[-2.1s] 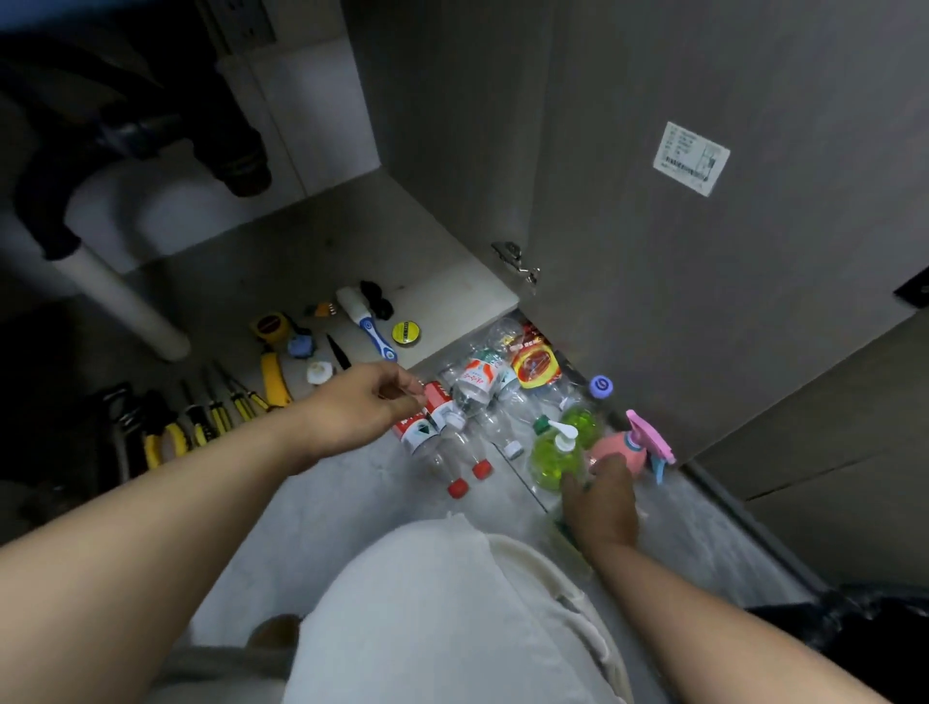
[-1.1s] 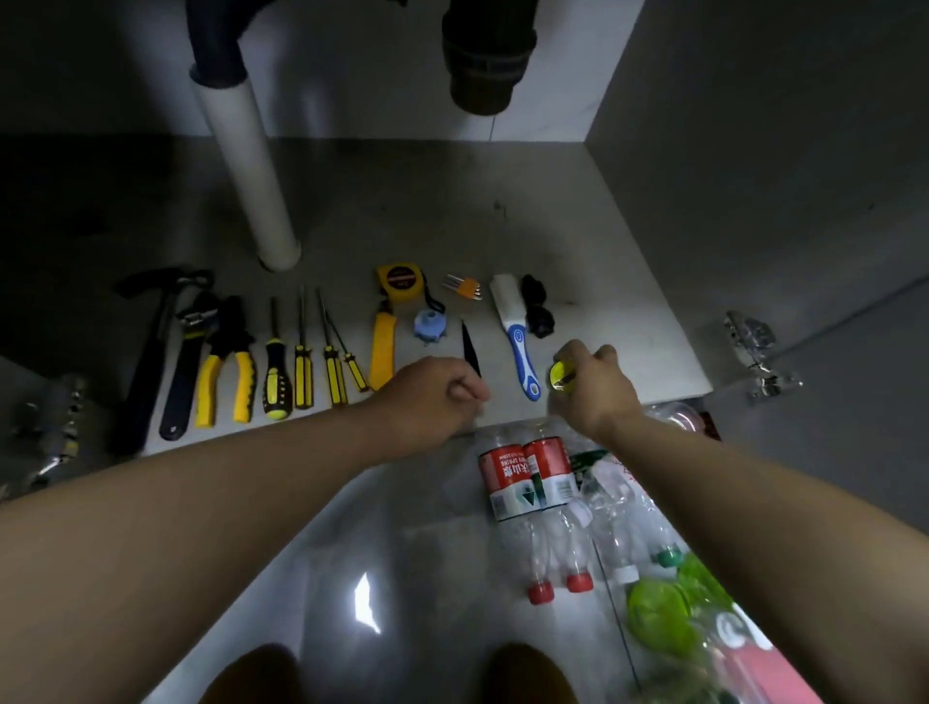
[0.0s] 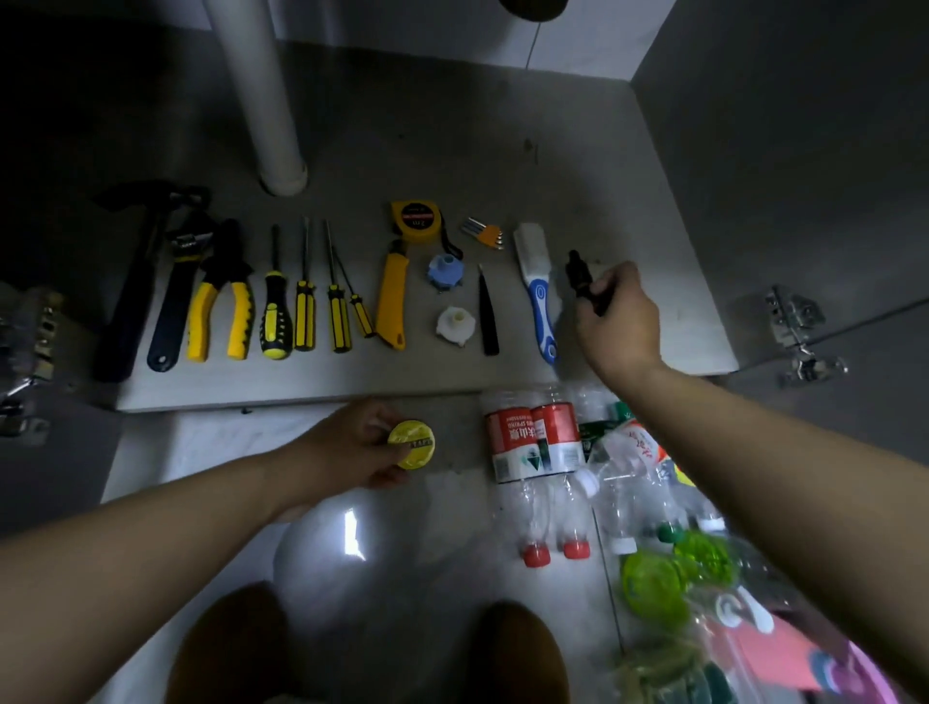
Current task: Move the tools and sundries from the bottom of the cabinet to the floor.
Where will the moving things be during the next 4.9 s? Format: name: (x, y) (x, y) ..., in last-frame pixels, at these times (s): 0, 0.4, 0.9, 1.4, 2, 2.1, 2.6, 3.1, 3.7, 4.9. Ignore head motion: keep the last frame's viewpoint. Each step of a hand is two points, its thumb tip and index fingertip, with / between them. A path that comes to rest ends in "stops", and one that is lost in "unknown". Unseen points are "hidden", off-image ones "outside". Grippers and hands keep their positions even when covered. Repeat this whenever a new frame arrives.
round yellow tin: (411, 443) (349, 450) (348, 426) (354, 418) stops
small black plastic piece: (585, 280) (448, 459) (414, 418) (447, 409) (433, 416) stops
blue and white brush: (537, 287) (537, 287) (537, 287) (537, 287) (537, 287) (536, 281) (481, 303) (281, 467) (244, 438) (236, 437)
white round plastic cap: (456, 325) (456, 325) (456, 325) (456, 325) (456, 325) (456, 325) (456, 325) (456, 325) (456, 325) (344, 450)
left hand: (410, 453)/(409, 431) (348, 458)/(347, 446) (350, 450)/(334, 419) (357, 446)/(370, 417) (433, 426)/(445, 430) (439, 419)/(453, 421) (428, 368)/(421, 357) (250, 451)/(272, 464) (241, 438)/(259, 447) (360, 457)/(362, 441)
right hand: (587, 300)/(597, 290) (458, 448)/(458, 450) (418, 453)/(415, 423) (429, 485)/(423, 405) (520, 352)/(528, 335) (531, 342)/(557, 322) (491, 389)/(508, 367) (406, 486)/(407, 463) (429, 439)/(430, 445) (441, 276)/(444, 252)

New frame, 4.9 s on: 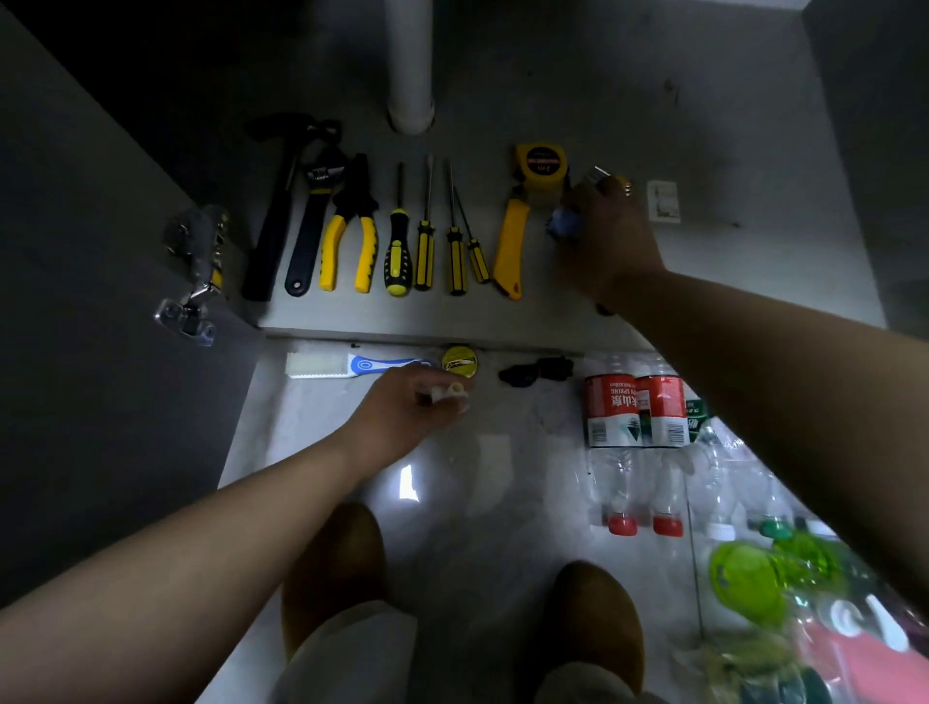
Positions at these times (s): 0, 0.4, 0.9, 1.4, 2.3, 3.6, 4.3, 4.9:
white round plastic cap: (449, 392) (409, 405) (390, 399) stops
blue round plastic cap: (563, 222) (510, 391) (528, 407) stops
black tweezers: (607, 271) (607, 271) (607, 271) (607, 263) (582, 306) (560, 468) stops
yellow utility knife: (511, 247) (511, 247) (511, 247) (511, 247) (528, 246) (430, 437) stops
yellow tape measure: (541, 166) (541, 166) (541, 166) (541, 166) (541, 166) (541, 166) (541, 207) (474, 371)
hex key set in orange holder: (613, 180) (613, 180) (613, 180) (613, 180) (613, 180) (613, 180) (604, 226) (648, 460)
left hand: (467, 400)/(468, 385) (426, 407)/(428, 398) (394, 406)/(396, 392) (478, 405)/(485, 396) (523, 268)/(520, 232) (499, 271)/(519, 244) (533, 216)/(556, 185) (495, 420)/(507, 358)
right hand: (566, 226)/(571, 201) (517, 393)/(528, 381) (527, 403)/(530, 403) (599, 289)/(626, 269) (588, 341)/(597, 338) (606, 285)/(612, 268) (616, 238)/(613, 198) (666, 445)/(669, 443)

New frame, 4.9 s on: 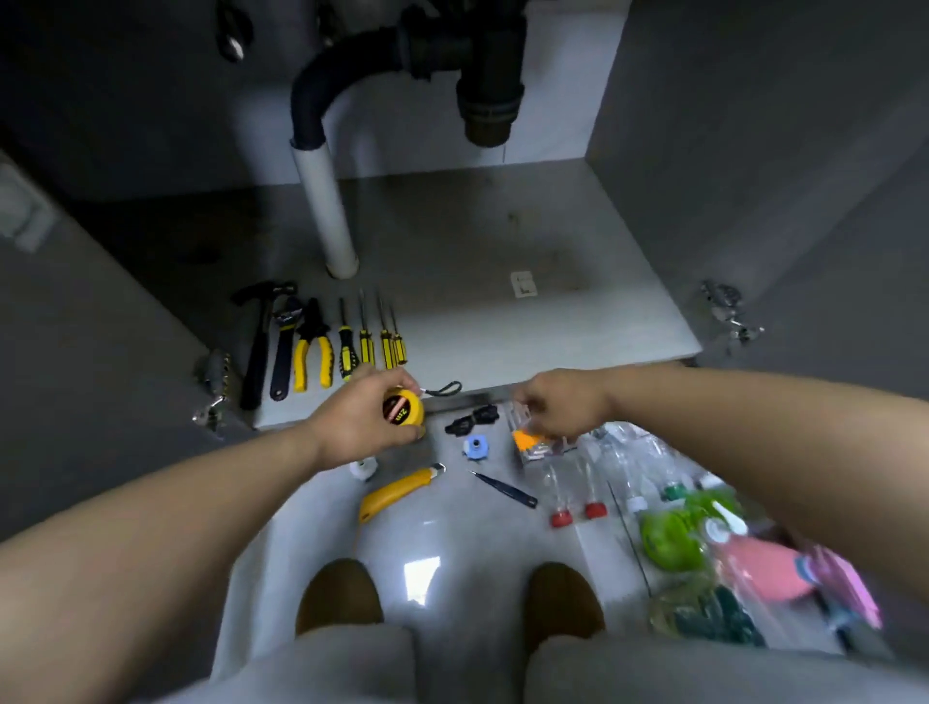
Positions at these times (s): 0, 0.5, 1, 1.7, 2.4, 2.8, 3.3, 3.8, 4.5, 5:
yellow utility knife: (399, 491) (399, 491) (399, 491) (399, 491) (399, 491) (399, 491) (399, 491) (392, 470) (394, 464) (375, 464)
yellow tape measure: (402, 408) (350, 477) (338, 498) (326, 486) stops
hex key set in orange holder: (528, 440) (485, 506) (461, 503) stops
black-handled claw hammer: (260, 345) (260, 345) (260, 345) (262, 319) (295, 329) (386, 506) (393, 530) (402, 499) (401, 493) (388, 487)
small yellow-black screwdriver: (396, 337) (396, 337) (396, 337) (392, 335) (444, 370) (510, 499) (514, 520) (513, 518) (499, 523) (509, 531)
left hand: (421, 435)/(421, 396) (368, 500)/(367, 464) (344, 517)/(340, 481) (299, 355)/(280, 318) (304, 364)/(289, 350) (373, 517)/(375, 517) (386, 539)/(388, 540) (399, 507)/(403, 503) (395, 501)/(389, 487) (359, 446)/(363, 433)
right hand: (531, 424)/(534, 424) (492, 497)/(495, 498) (474, 504)/(469, 494) (406, 357)/(394, 337) (450, 387)/(453, 380) (516, 531)/(514, 525) (520, 539)/(519, 525) (512, 532)/(511, 508) (506, 528)/(499, 511) (460, 459)/(464, 458)

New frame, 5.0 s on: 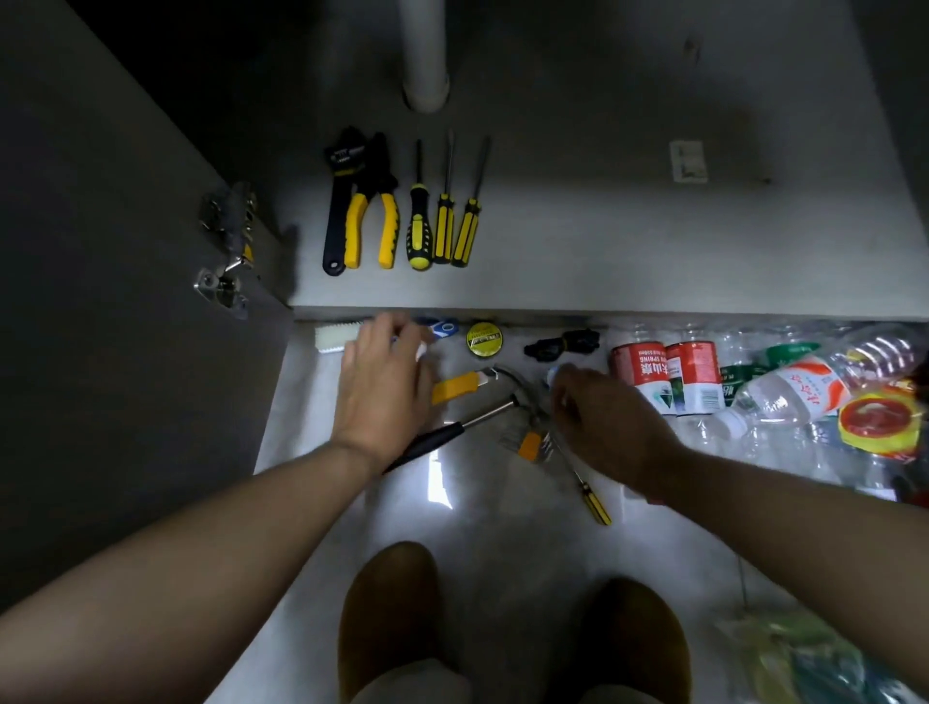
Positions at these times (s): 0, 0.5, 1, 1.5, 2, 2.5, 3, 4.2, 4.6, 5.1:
thin yellow-black screwdriver: (470, 212) (471, 214) (527, 241) (574, 418) (590, 475) (587, 468) (600, 492) stops
thin yellow-black screwdriver: (444, 209) (444, 209) (444, 209) (444, 209) (444, 209) (444, 209) (444, 209) (579, 398) (610, 481) (606, 478)
black adjustable wrench: (340, 205) (343, 178) (341, 176) (465, 391) (457, 480) (462, 469) (447, 474) stops
yellow-handled pliers: (373, 202) (373, 202) (373, 202) (373, 202) (373, 202) (373, 202) (373, 202) (458, 363) (498, 520) (506, 512)
left hand: (421, 358)/(428, 341) (345, 224)/(320, 192) (340, 223)/(328, 214) (461, 414)/(441, 417) (451, 500)/(446, 494) (444, 483)/(458, 450) (390, 271)/(387, 226) (471, 393)/(435, 353) (474, 550)/(496, 489) (495, 515)/(503, 478)
right hand: (551, 402)/(556, 400) (476, 246)/(466, 225) (529, 283)/(542, 242) (565, 462)/(576, 432) (612, 520)/(606, 478) (596, 480)/(589, 440) (502, 315)/(485, 275) (578, 443)/(591, 421) (628, 521)/(628, 490) (631, 512)/(620, 470)

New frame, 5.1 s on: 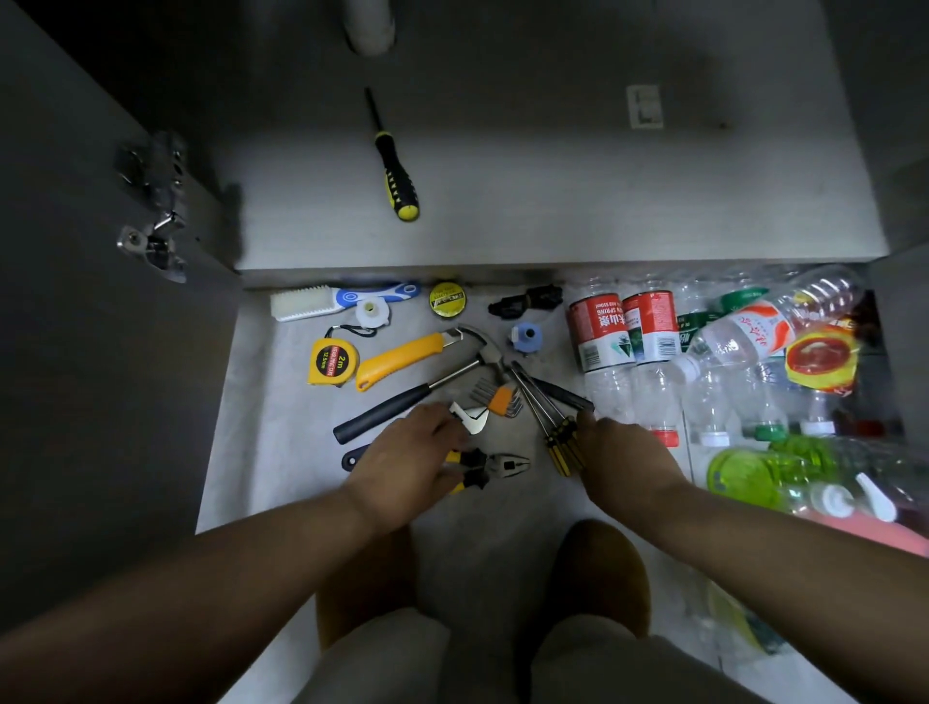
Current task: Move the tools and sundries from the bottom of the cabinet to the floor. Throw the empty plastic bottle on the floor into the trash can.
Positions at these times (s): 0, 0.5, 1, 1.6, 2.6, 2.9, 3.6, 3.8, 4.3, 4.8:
thin yellow-black screwdriver: (570, 428) (548, 396) hidden hidden (575, 421) stops
yellow-handled pliers: (476, 467) (458, 470) stops
thick-grip black and yellow screwdriver: (395, 168) (395, 168) (388, 158) (323, 419) (336, 445) (342, 458) stops
clear white-capped bottle with orange-white label: (766, 327) (766, 327) (766, 327) (766, 327) (766, 327) (788, 315) (672, 302) (619, 298) (562, 282) (600, 293)
clear bottle with red label and cap: (601, 344) (601, 344) (601, 344) (601, 344) (601, 344) (601, 344) (601, 344) (601, 344) (595, 340) (640, 334)
left hand: (465, 470)/(472, 434) (422, 347)/(424, 328) (416, 204)/(407, 182) (350, 447)/(341, 435) (496, 376)/(496, 365) (629, 359)/(619, 348) (725, 334)/(687, 305) (671, 302)/(627, 271) (604, 274)/(563, 255) (659, 284)/(611, 252)
right hand: (595, 459)/(584, 419) (582, 447)/(568, 402) (515, 402)/(510, 387) (501, 433)/(499, 434) (605, 397)/(603, 371) (749, 309)/(864, 334) (635, 373)/(675, 326) (610, 378)/(635, 326) (578, 370)/(627, 328) (617, 351)/(662, 325)

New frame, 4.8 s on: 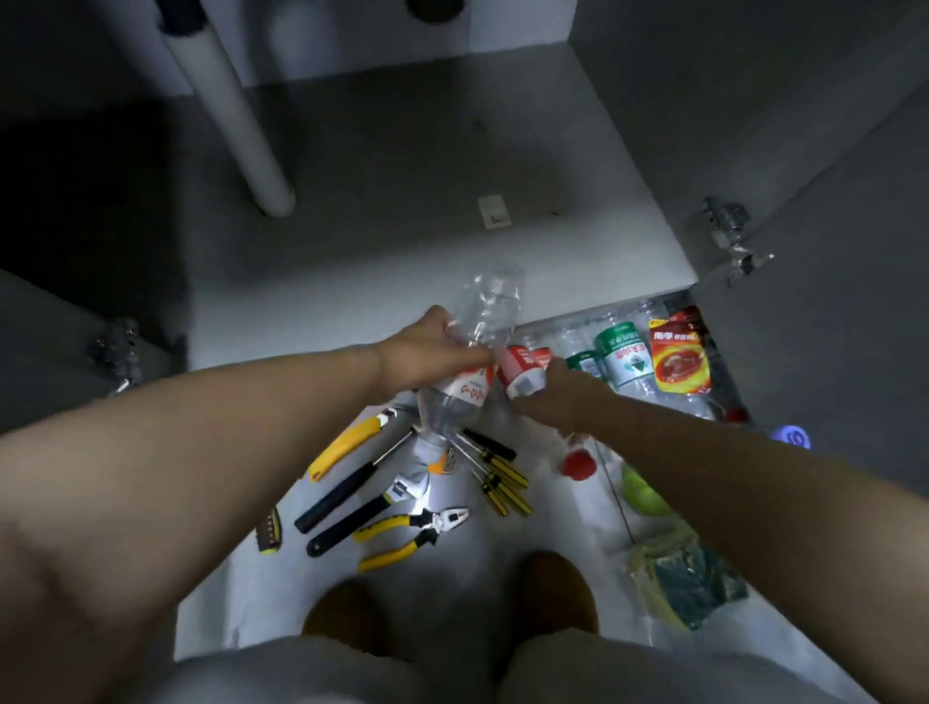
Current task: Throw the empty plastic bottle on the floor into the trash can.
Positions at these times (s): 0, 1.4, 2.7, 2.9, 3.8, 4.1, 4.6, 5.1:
clear white-capped bottle with orange-white label: (470, 363) outside outside outside outside outside hidden hidden
clear bottle with red label and cap: (528, 382) outside outside outside outside outside outside hidden
left hand: (499, 351)/(470, 332) outside outside outside outside outside (740, 451)/(694, 445) (518, 424)/(503, 433)
right hand: (504, 402)/(542, 371) outside outside unknown

